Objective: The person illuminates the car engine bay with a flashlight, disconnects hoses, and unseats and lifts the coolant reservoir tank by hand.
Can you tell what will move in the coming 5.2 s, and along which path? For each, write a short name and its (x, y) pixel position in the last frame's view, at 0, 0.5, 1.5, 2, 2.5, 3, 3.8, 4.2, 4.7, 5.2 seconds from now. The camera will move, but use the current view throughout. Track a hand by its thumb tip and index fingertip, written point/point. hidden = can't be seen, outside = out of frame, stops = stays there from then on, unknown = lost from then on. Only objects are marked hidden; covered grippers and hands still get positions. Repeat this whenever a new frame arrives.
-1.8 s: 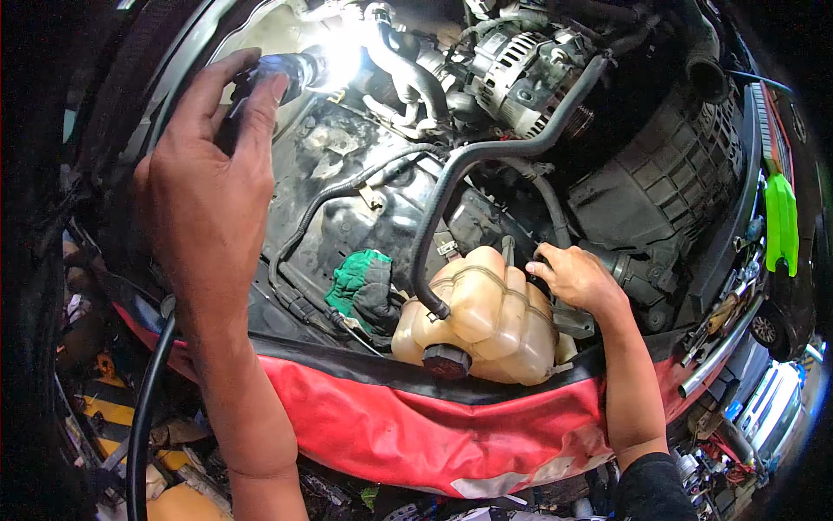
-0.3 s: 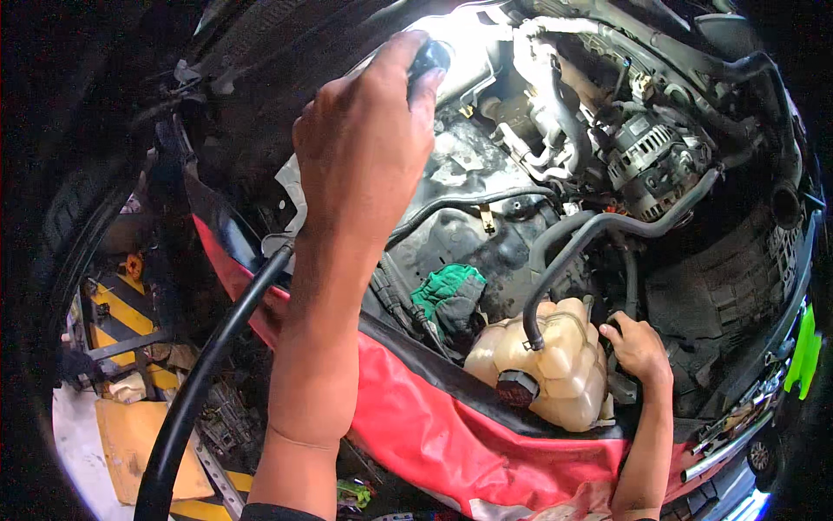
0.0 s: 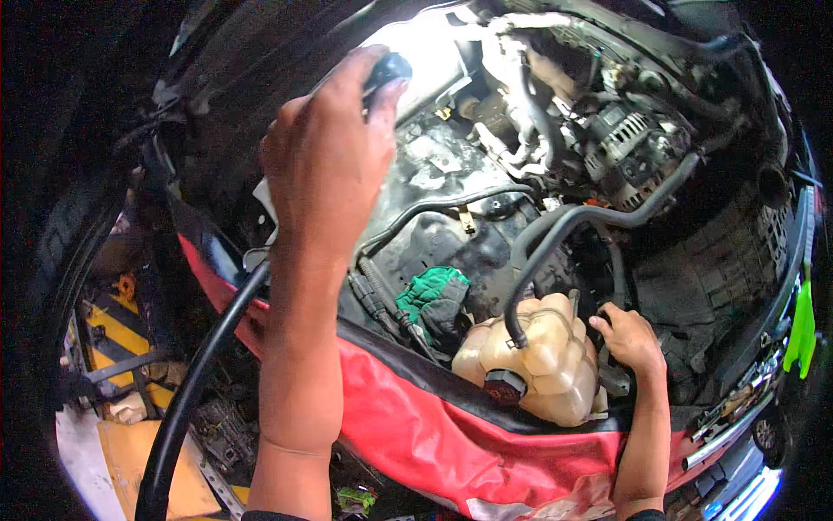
blue-black flashlight: (385, 73) (491, 153) (168, 253) (149, 200) stops
yellowed coolant reservoir tank: (534, 361) (534, 361) (534, 361) (534, 361) (534, 361) (529, 367) (530, 358) (537, 365) (584, 417) (584, 417)
green and black rag: (433, 300) (433, 300) (433, 300) (433, 300) (433, 300) (433, 300) (448, 273) (410, 240) (767, 414) (754, 414)
red and black fender cover: (462, 449) (462, 449) (462, 449) (462, 449) (462, 449) (485, 476) (501, 461) (501, 461) (501, 461) (493, 481)
left hand: (399, 83)/(381, 56) (478, 176)/(468, 125) (177, 294)/(162, 266) (227, 270)/(206, 244) (472, 406)/(459, 356) (450, 472)/(418, 475) (431, 313)/(423, 300) (417, 253)/(400, 229) (575, 460)/(592, 426) (486, 487)/(475, 482)
right hand: (596, 318)/(606, 316) (594, 304)/(608, 305) (594, 297)/(602, 293) (592, 299)/(600, 298) (593, 298)/(600, 296) (587, 412)/(603, 364) (567, 419)/(576, 403) (573, 414)/(585, 393) (747, 437)/(773, 420) (610, 410)/(648, 360)

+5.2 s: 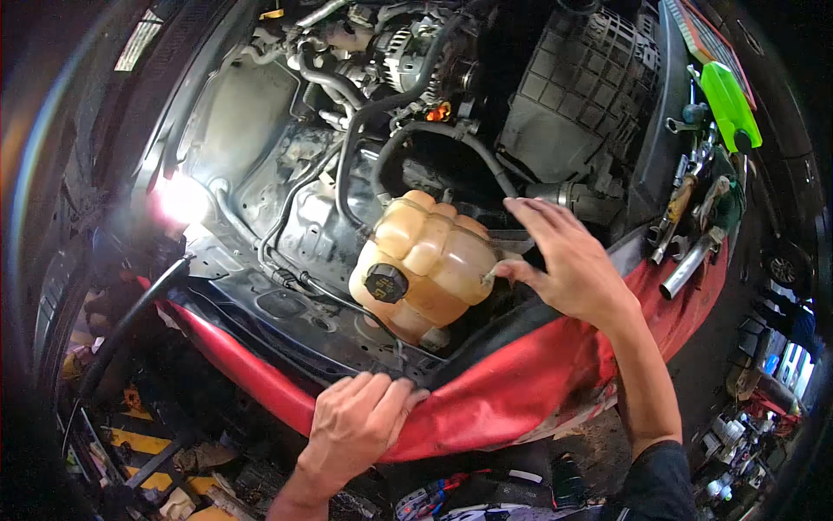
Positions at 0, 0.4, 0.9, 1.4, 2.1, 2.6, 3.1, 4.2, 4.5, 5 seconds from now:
yellowed coolant reservoir tank: (423, 267) (409, 263) (405, 257) (422, 259) (405, 249) (373, 245) (391, 248) stops
red and black fender cover: (462, 404) (456, 407) (445, 391) stops
long bent black rubber hose: (383, 104) (383, 104) (383, 104) (383, 104) (376, 91) (369, 83) (374, 88) stops
left hand: (421, 395)/(402, 391) (425, 382)/(404, 350) (394, 333)/(366, 291) (398, 315)/(358, 253) (366, 283)/(339, 246) (331, 276)/(312, 231) (353, 284)/(328, 241) (373, 298)/(331, 250) (371, 295)/(323, 262) (389, 269)/(341, 246)
right hand: (508, 263)/(525, 200) (461, 262)/(470, 210) (457, 239)/(456, 184) (454, 230)/(472, 214) (442, 217)/(454, 213) (410, 217)/(434, 220) (426, 215)/(448, 216) (426, 210)/(452, 212) (427, 210)/(455, 212) (439, 207)/(474, 220)

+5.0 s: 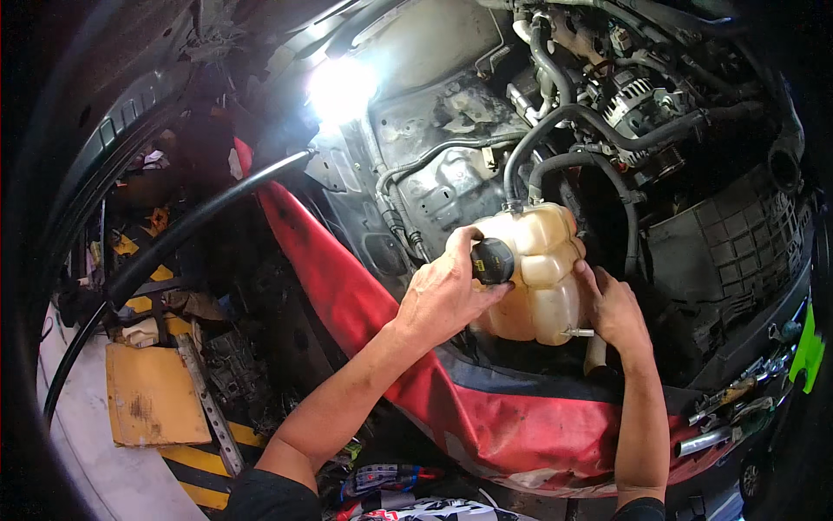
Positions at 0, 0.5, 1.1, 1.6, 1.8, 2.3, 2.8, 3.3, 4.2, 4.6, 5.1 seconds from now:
yellowed coolant reservoir tank: (531, 274) (517, 270) (519, 270) (522, 268) (523, 268) (522, 269) (516, 261) (517, 251) (504, 220) (500, 229) (495, 224)
thin black hose with connector: hidden (435, 275) (418, 336) (435, 304) (435, 304) (435, 304) (435, 304) (435, 304) (435, 304) (435, 304) (430, 298)
long bent black rubber hose: (588, 116) (588, 113) (588, 113) (587, 117) (585, 120) (580, 120) (592, 109) (594, 101) (596, 86) (589, 95) (593, 95)
left hand: (508, 287)/(476, 235) (428, 256)/(436, 221) (415, 322)/(411, 294) (416, 344)/(430, 266) (449, 314)/(444, 227) (488, 287)/(462, 231) (479, 263)/(464, 213) (485, 250)/(472, 200) (499, 206)/(481, 148) (485, 221)/(470, 162) (404, 279)/(404, 248)
right hand: (579, 261)/(590, 283) (578, 262)/(586, 278) (576, 262)/(581, 280) (569, 291)/(585, 298) (564, 287)/(579, 284) (565, 273)/(576, 276) (563, 270)/(575, 264) (570, 258)/(578, 255) (579, 227)/(567, 250) (564, 238)/(567, 242) (560, 236)/(571, 238)

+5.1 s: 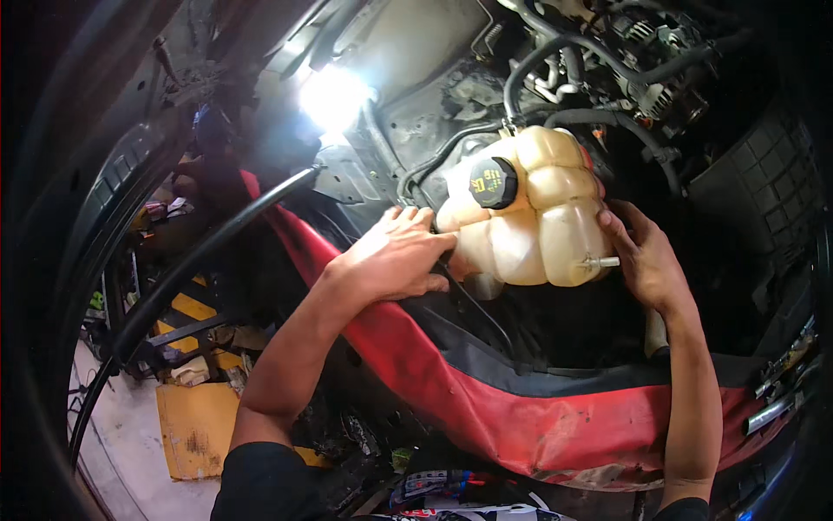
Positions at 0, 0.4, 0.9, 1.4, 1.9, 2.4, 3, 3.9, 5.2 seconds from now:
yellowed coolant reservoir tank: (527, 208) (528, 211) (528, 210) (529, 208) (532, 209) (536, 209) (538, 210) (485, 175) (475, 174)
thin black hose with connector: (471, 300) (442, 329) (411, 333) (430, 328) (436, 323) stops
left hand: (440, 283)/(435, 250) (403, 320)/(403, 289) (373, 323)/(380, 295) (384, 297)/(386, 264) (441, 278)/(441, 229) (522, 190)/(466, 152) (513, 170)/(477, 149) (478, 129)/(448, 101) (479, 116)/(441, 99)
right hand: (599, 209)/(609, 209) (601, 209)/(608, 211) (600, 209)/(608, 209) (603, 207)/(608, 212) (618, 235)/(604, 214) (611, 222)/(599, 226) (592, 219)/(597, 255) (504, 251)/(519, 225) (514, 247)/(523, 237)

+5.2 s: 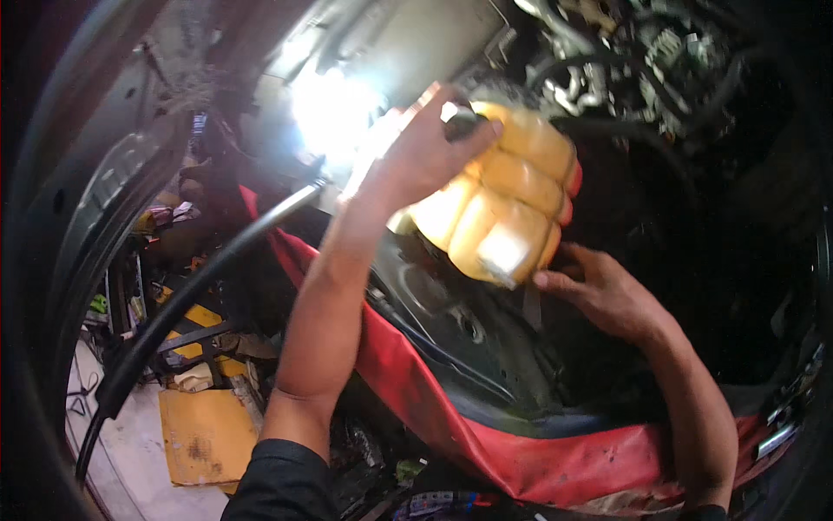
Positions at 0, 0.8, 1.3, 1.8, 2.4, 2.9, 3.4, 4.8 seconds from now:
blue-black flashlight: hidden hidden (207, 155) (207, 155) (248, 182) hidden hidden hidden
yellowed coolant reservoir tank: (495, 193) (494, 192) (488, 187) (486, 186) (487, 186) (487, 187) (502, 190) (448, 141)
long bent black rubber hose: (622, 61) (613, 57) (613, 57) (613, 57) (613, 57) (613, 57) (613, 57) (603, 50)
left hand: (501, 129)/(458, 108) (482, 112)/(459, 107) (350, 316)/(338, 298) (310, 294)/(295, 281) (268, 185)/(249, 184) (265, 219)/(244, 209) (507, 116)/(456, 108) (447, 77)/(415, 73)
right hand: (536, 275)/(544, 260) (555, 290)/(560, 268) (551, 284)/(543, 275) (550, 283)/(543, 275) (553, 280)/(545, 269) (549, 285)/(545, 273) (547, 285)/(544, 271) (460, 259)/(453, 248)

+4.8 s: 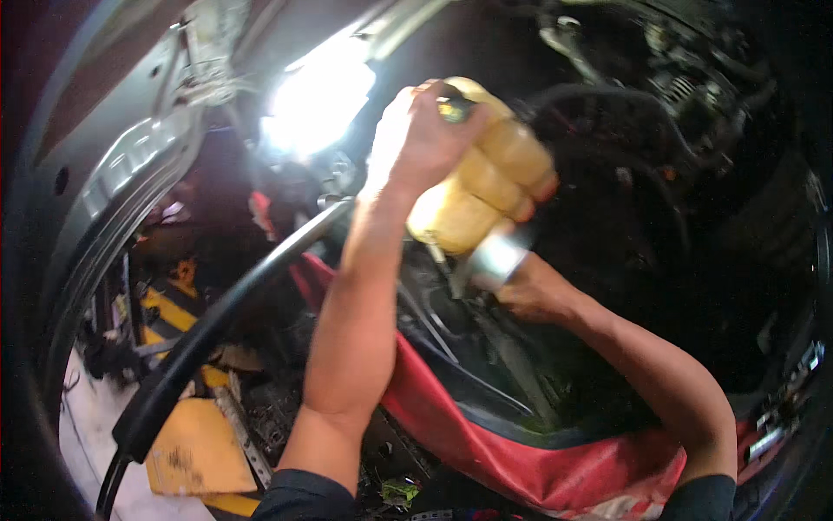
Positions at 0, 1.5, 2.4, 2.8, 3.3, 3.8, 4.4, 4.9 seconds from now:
yellowed coolant reservoir tank: (475, 169) (466, 175) (451, 182) (439, 183) (427, 178) (463, 180) (438, 179) (442, 181)
long bent black rubber hose: (622, 94) hidden (532, 65) (521, 57) (511, 48) (601, 81) hidden hidden
left hand: (481, 108)/(447, 99) (462, 110)/(442, 90) (442, 110)/(406, 99) (431, 104)/(400, 95) (404, 102)/(389, 95) (458, 118)/(423, 107) (428, 98)/(404, 88) (435, 92)/(419, 84)
right hand: (477, 285)/(468, 273) (478, 268)/(470, 252) (467, 282)/(465, 269) (708, 274)/(713, 265) (692, 329)/(696, 327) (692, 317)/(696, 311) (693, 319)/(698, 305) (670, 339)/(682, 326)

